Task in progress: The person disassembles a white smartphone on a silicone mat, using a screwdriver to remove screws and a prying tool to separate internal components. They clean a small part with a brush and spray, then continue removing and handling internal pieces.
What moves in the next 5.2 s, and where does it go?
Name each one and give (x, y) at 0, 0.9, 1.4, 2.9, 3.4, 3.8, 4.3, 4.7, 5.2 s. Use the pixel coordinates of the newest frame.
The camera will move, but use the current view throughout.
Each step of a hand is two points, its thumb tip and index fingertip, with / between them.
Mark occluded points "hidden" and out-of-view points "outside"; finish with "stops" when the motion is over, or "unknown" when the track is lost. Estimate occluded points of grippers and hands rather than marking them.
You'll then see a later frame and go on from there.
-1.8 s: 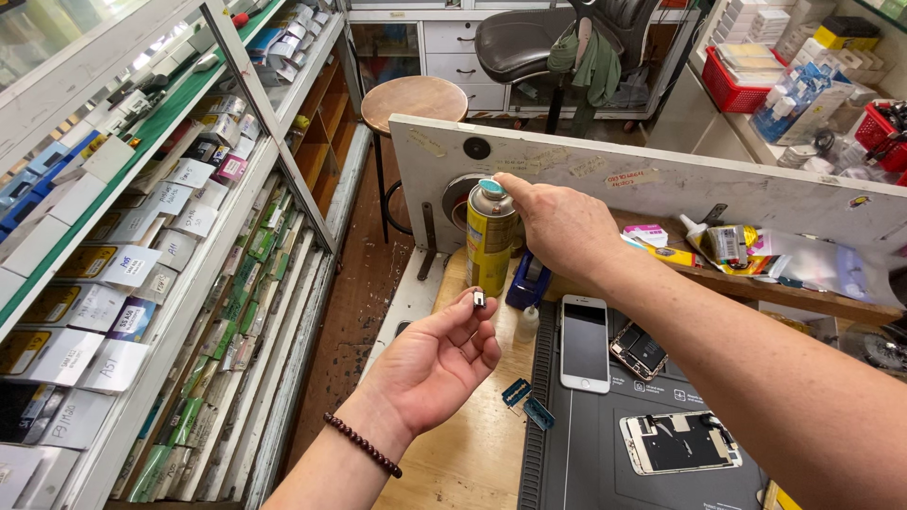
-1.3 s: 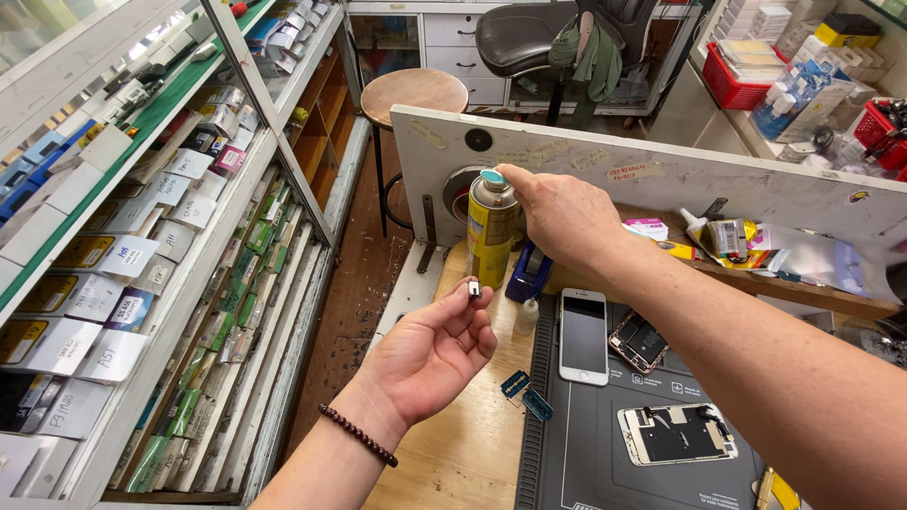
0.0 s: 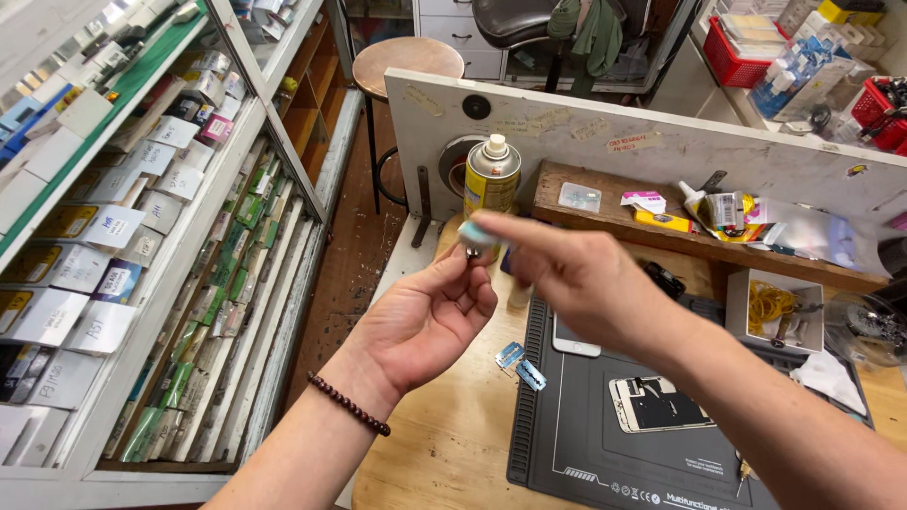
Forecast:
teal and white toothbrush: (479, 235) (496, 235) (501, 231) (484, 235) (502, 226) (522, 146) (489, 144) stops
right hand: (528, 255)/(484, 201) (550, 273)/(501, 224) (542, 267)/(504, 222) (530, 267)/(490, 226) (530, 268)/(492, 227) (542, 172)/(534, 134) (514, 157)/(497, 133) stops

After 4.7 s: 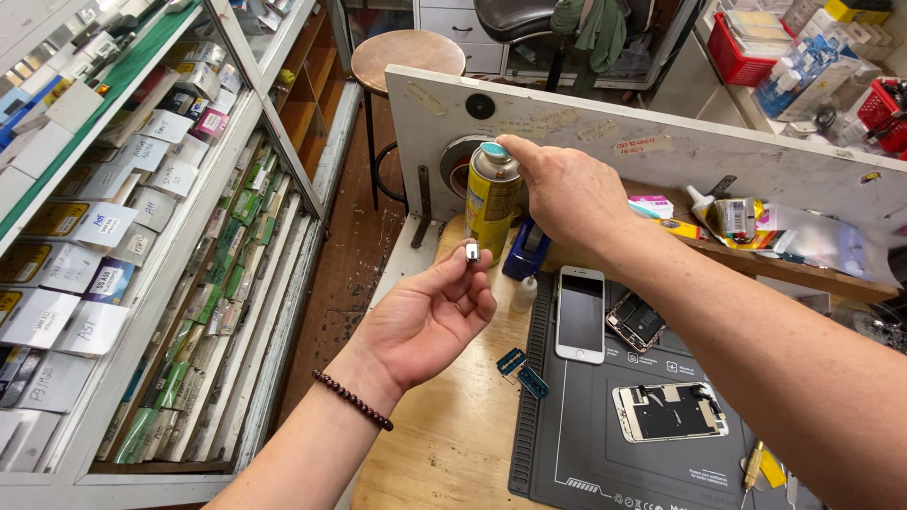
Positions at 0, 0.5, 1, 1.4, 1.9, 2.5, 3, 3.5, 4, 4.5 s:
teal and white toothbrush: (497, 150) (498, 147) (495, 229) (502, 264) (502, 269) (542, 283) (640, 472) (829, 418) (796, 391) (896, 490)
small black and silver phone component: (472, 252) (466, 253) (477, 256) (480, 268) (476, 272) (491, 301) (598, 440) (680, 408) (732, 388) (746, 403)
white phone screen assembly: (670, 412) (670, 412) (670, 412) (670, 412) (670, 412) (670, 412) (670, 412) (670, 412) (670, 412) (858, 490)
left hand: (457, 251)/(472, 248) (452, 252)/(466, 251) (460, 259)/(476, 252) (462, 270)/(476, 264) (461, 274)/(475, 268) (474, 300)/(491, 292) (585, 427)/(599, 416) (660, 399)/(654, 390) (633, 403)/(621, 387) (699, 488)/(680, 423)
right hand: (522, 167)/(505, 138) (520, 165)/(502, 133) (533, 261)/(496, 213) (543, 280)/(507, 231) (537, 280)/(505, 233) (566, 307)/(557, 262) (594, 467)/(603, 441) (753, 430)/(766, 414) (738, 402)/(745, 388) (838, 469)/(849, 469)

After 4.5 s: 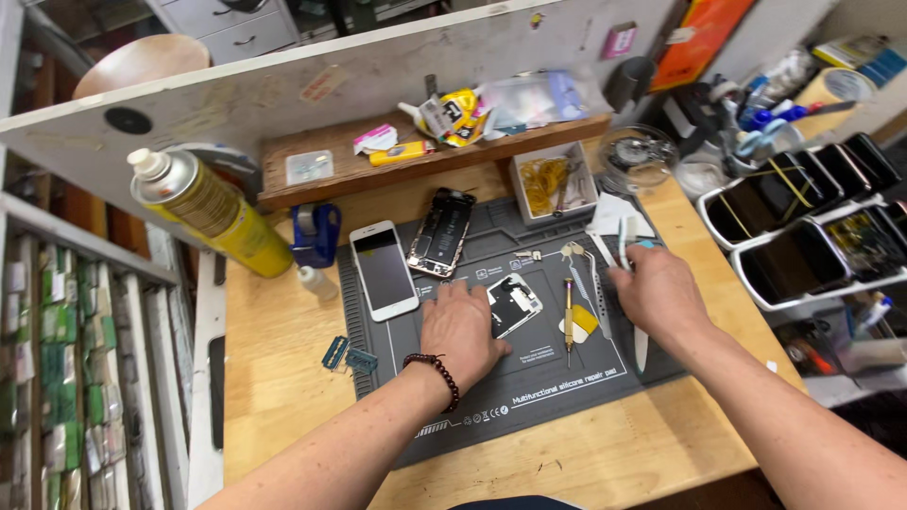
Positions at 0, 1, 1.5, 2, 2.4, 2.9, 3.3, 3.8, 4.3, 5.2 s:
teal and white toothbrush: (626, 269) (579, 295) stops
white phone screen assembly: (507, 305) (410, 309) (399, 308) (429, 316) (422, 284) (402, 271) (441, 307) (477, 314) (476, 312) (486, 313)
gold precision screwdriver: (568, 317) (568, 317) (568, 317) (568, 317) (568, 317) (568, 317) (568, 317) (567, 304) (581, 273) (586, 302)
left hand: (509, 350)/(480, 304) (402, 246)/(484, 273) (425, 255)/(483, 276) (433, 264)/(487, 287) (416, 249)/(472, 260) (401, 237)/(449, 237) (426, 283)/(452, 284) (464, 325)/(472, 325) (480, 339)/(493, 345) (473, 347)/(465, 286)
right hand: (611, 271)/(623, 265) (488, 276)/(494, 250) (492, 270)/(497, 211) (504, 269)/(508, 214) (495, 261)/(498, 223) (453, 327)/(452, 286) (551, 295)/(556, 286) (553, 325)/(580, 316) (577, 277)/(582, 281) (591, 289)/(595, 290)

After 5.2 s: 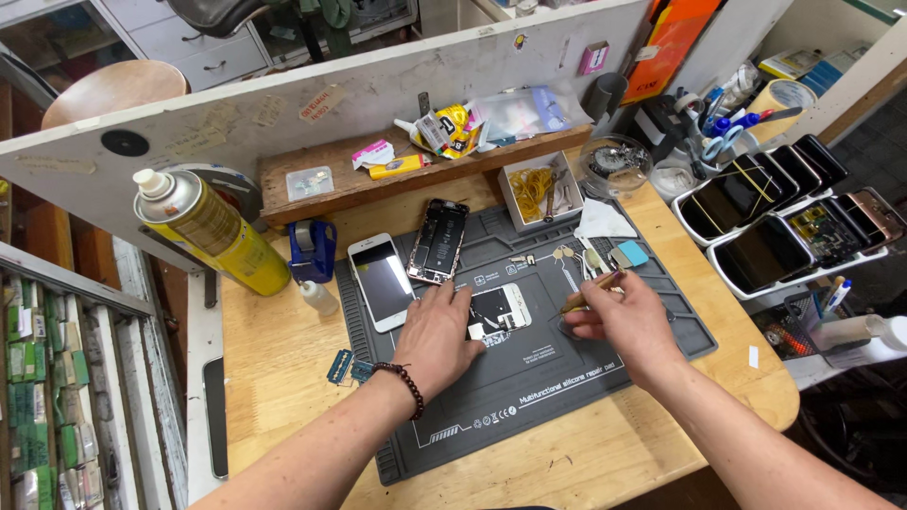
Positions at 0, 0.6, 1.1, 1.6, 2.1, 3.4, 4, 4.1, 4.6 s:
gold precision screwdriver: (585, 295) (552, 313) (562, 313) (555, 316) (552, 349) stops
dark metal tweezers: (635, 289) (635, 289) (635, 289) (635, 289) (630, 281) (554, 278) (535, 281) (536, 281) (520, 290)
left hand: (480, 346)/(468, 288) (474, 343)/(468, 305) (469, 349)/(457, 323) stops
right hand: (587, 285)/(590, 285) (546, 328)/(559, 314) (570, 326)/(578, 310) (549, 332)/(569, 312) (642, 308)/(637, 295) (553, 272)/(559, 257) (533, 279)/(538, 266) (532, 279)/(538, 266) (527, 281)/(527, 267)

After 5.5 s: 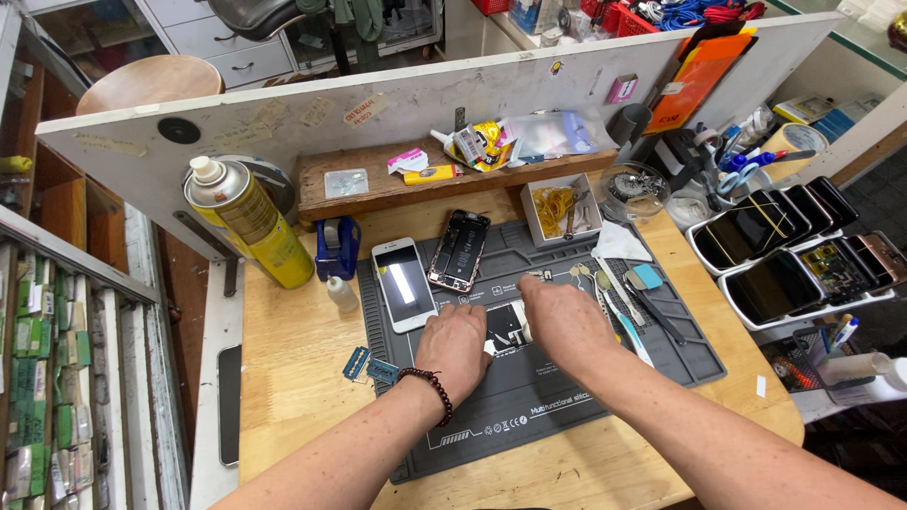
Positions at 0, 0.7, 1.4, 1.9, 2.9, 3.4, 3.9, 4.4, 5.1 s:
dark metal tweezers: hidden hidden hidden hidden (571, 294) (532, 282) (566, 285) (564, 304) (542, 303)
left hand: (487, 360)/(477, 327) (485, 358)/(478, 328) (486, 358)/(478, 328) (486, 357)/(477, 327) (498, 347)/(481, 326) (495, 294)/(492, 293) (488, 289)/(493, 286) (510, 367)/(488, 318) (506, 367)/(488, 331)
right hand: (533, 300)/(532, 296) (528, 301)/(542, 295) (526, 307)/(522, 287) (535, 307)/(539, 289) (575, 289)/(575, 282) (537, 278)/(538, 273) (572, 280)/(572, 274) (565, 304)/(560, 285) (551, 300)/(549, 282)

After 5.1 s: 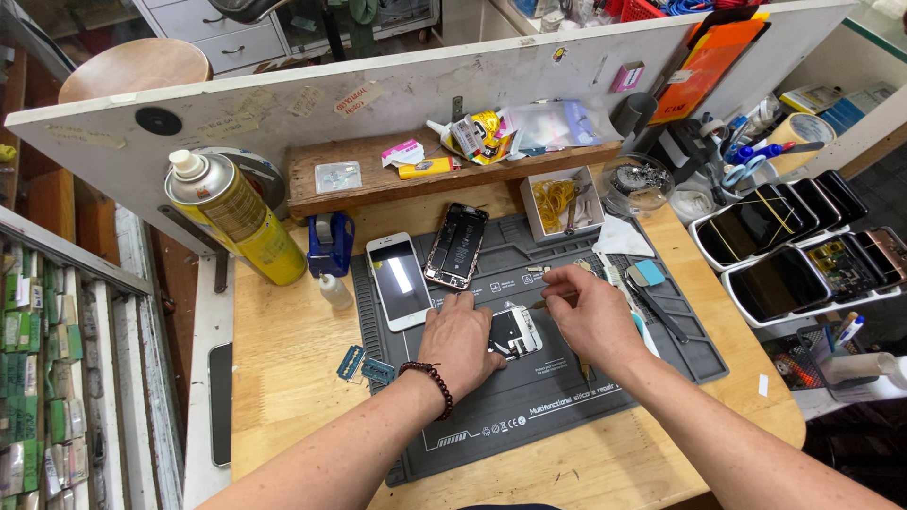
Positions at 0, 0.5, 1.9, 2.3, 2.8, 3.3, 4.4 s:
dark metal tweezers: (541, 303) (542, 304) hidden hidden hidden (540, 292) (564, 281)
left hand: (503, 368)/(485, 330) (504, 368)/(485, 331) (503, 365)/(485, 329) (502, 364)/(485, 328) (501, 365)/(483, 328) (504, 363)/(483, 318) (485, 284)/(493, 282)
right hand: (551, 299)/(549, 280) (551, 299)/(547, 280) (524, 285)/(507, 280) (520, 294)/(513, 278) (525, 285)/(516, 275) (553, 289)/(538, 269) (569, 273)/(569, 262)

